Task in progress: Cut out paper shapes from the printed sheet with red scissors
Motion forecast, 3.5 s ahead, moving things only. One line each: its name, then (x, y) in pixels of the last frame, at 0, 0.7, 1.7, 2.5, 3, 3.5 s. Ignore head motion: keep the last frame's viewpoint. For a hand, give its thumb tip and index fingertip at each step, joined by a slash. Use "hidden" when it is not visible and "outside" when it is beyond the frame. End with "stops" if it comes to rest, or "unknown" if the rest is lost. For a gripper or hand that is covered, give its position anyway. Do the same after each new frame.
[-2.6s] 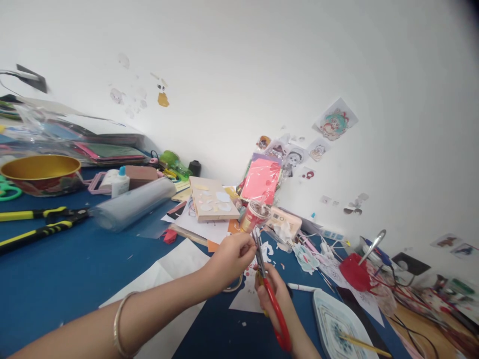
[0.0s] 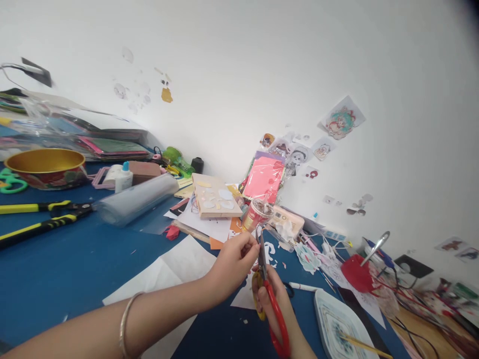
red and yellow scissors: (268, 288) (269, 289) (253, 294) (259, 292) stops

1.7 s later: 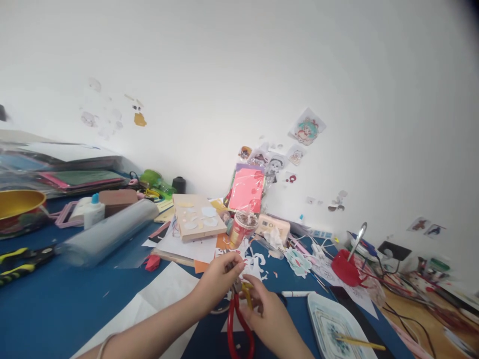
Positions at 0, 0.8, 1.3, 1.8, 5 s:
red cup with clear lid: (242, 227) (242, 227) (242, 227) (242, 227) (298, 301)
right hand: (243, 305)/(241, 277) (251, 266)/(249, 273) (294, 258)/(296, 260) (298, 258)/(300, 258) (290, 286)/(310, 266)

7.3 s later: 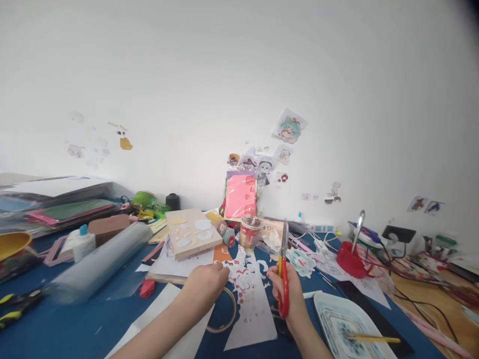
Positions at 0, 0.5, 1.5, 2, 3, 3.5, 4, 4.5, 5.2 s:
red and yellow scissors: (283, 276) (283, 276) (285, 269) (282, 272) (270, 280) (278, 277) (302, 270) (316, 268) (283, 279)
white sheet printed with red shapes: (250, 301) (250, 301) (250, 301) (256, 299) (253, 297) (258, 294) (270, 274) (278, 267) (245, 274)
left hand: (220, 275)/(220, 282) (224, 265)/(225, 257) (219, 277)/(226, 263) (218, 267)/(227, 263) (226, 259)/(227, 261) (228, 262)/(227, 263) (227, 255)/(220, 241) (243, 270)/(244, 284) (244, 272)/(236, 282)
right hand: (267, 269)/(275, 269) (268, 268)/(277, 269) (280, 265)/(288, 264) (274, 266)/(282, 266) (267, 285)/(271, 276) (273, 285)/(276, 275) (285, 267)/(293, 264) (297, 261)/(301, 256) (267, 276)/(272, 270)

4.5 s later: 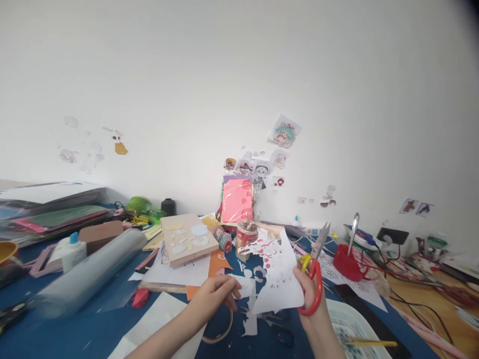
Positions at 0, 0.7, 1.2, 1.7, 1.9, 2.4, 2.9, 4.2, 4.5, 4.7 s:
red and yellow scissors: (313, 273) (280, 284) (281, 284) (280, 285) (280, 285) (280, 285) (279, 285) hidden hidden (278, 287)
white sheet printed with red shapes: (275, 272) (242, 280) (242, 279) stops
left hand: (239, 277)/(241, 291) (241, 279)/(233, 289) (239, 277)/(232, 289) (235, 275)/(230, 286) (234, 274)/(229, 285) (232, 274)/(228, 284) (232, 274)/(228, 284) (234, 274)/(228, 287) stops
right hand: (294, 266)/(298, 261) (264, 282)/(269, 276) (263, 282)/(268, 277) unknown

